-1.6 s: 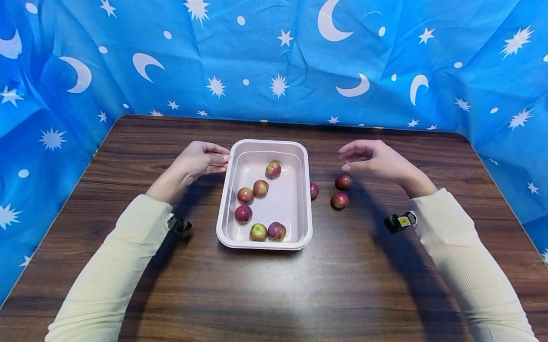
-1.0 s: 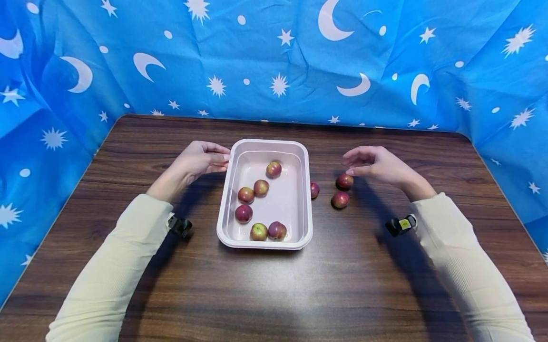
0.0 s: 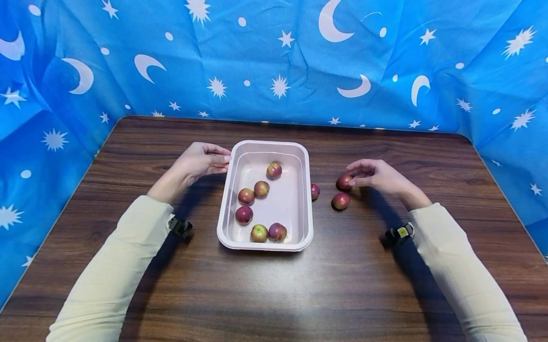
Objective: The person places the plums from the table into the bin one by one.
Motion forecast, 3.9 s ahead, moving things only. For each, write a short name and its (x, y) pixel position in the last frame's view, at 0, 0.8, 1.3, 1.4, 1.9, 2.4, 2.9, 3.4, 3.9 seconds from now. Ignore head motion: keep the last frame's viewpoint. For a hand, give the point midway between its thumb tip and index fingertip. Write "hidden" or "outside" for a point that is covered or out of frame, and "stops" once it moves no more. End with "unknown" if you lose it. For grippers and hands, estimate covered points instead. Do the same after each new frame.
red-yellow plum: (345, 182) (345, 182) (345, 182) (345, 182) (345, 182) (345, 182) (346, 180) (347, 175) (349, 166)
right hand: (345, 176) (346, 178) (346, 178) (346, 178) (346, 178) (346, 176) (347, 175) (347, 170) (347, 162)

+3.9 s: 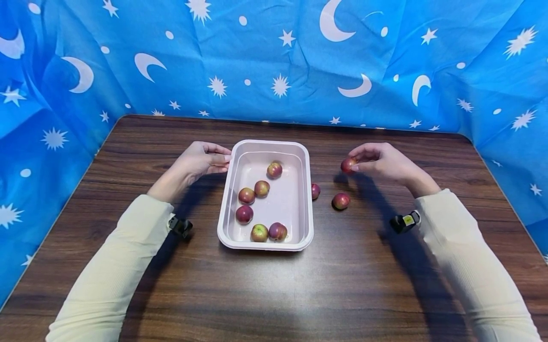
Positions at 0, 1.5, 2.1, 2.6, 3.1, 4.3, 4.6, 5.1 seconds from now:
red-yellow plum: (349, 165) (333, 149) (320, 151) (311, 154) (305, 159) (273, 206) stops
right hand: (348, 162) (331, 144) (318, 146) (309, 149) (303, 156) (299, 164) (303, 162) (309, 162)

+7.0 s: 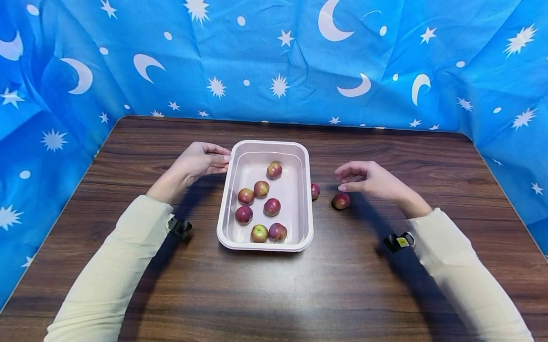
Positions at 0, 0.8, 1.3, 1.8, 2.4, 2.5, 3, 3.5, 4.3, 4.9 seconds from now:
red-yellow plum: (341, 201) (340, 201) (340, 201) (340, 200) (341, 199) (341, 198) (344, 189) (342, 179) (331, 168) (323, 163)
right hand: (335, 181) (336, 194) (337, 195) (337, 195) (339, 193) (339, 191) (340, 183) (338, 173) (328, 162) (319, 158)

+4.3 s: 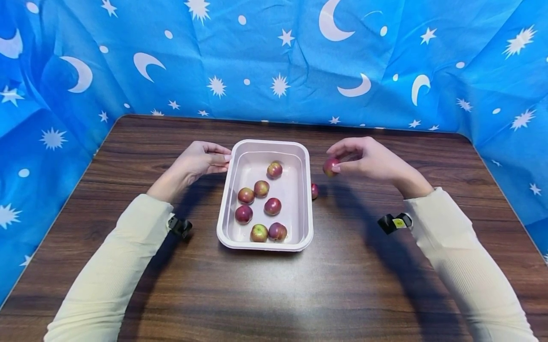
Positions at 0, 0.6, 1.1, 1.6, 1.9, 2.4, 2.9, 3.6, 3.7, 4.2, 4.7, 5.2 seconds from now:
red-yellow plum: (331, 167) (323, 162) (314, 162) (305, 165) (299, 166) (293, 172) (290, 200) stops
right hand: (328, 161) (319, 157) (309, 156) (299, 159) (293, 162) (286, 168) (290, 166) (311, 161) (315, 161) (324, 174) (321, 183) (313, 186)

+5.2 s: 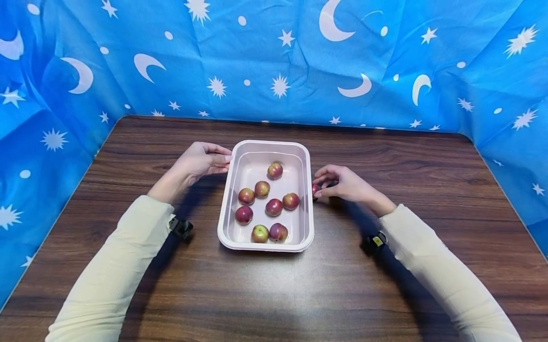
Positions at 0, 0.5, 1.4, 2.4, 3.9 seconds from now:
red-yellow plum: (315, 191) (316, 191) (324, 176) (314, 154) (289, 171)
right hand: (314, 187) (313, 187) (324, 173) (315, 150) (297, 164)

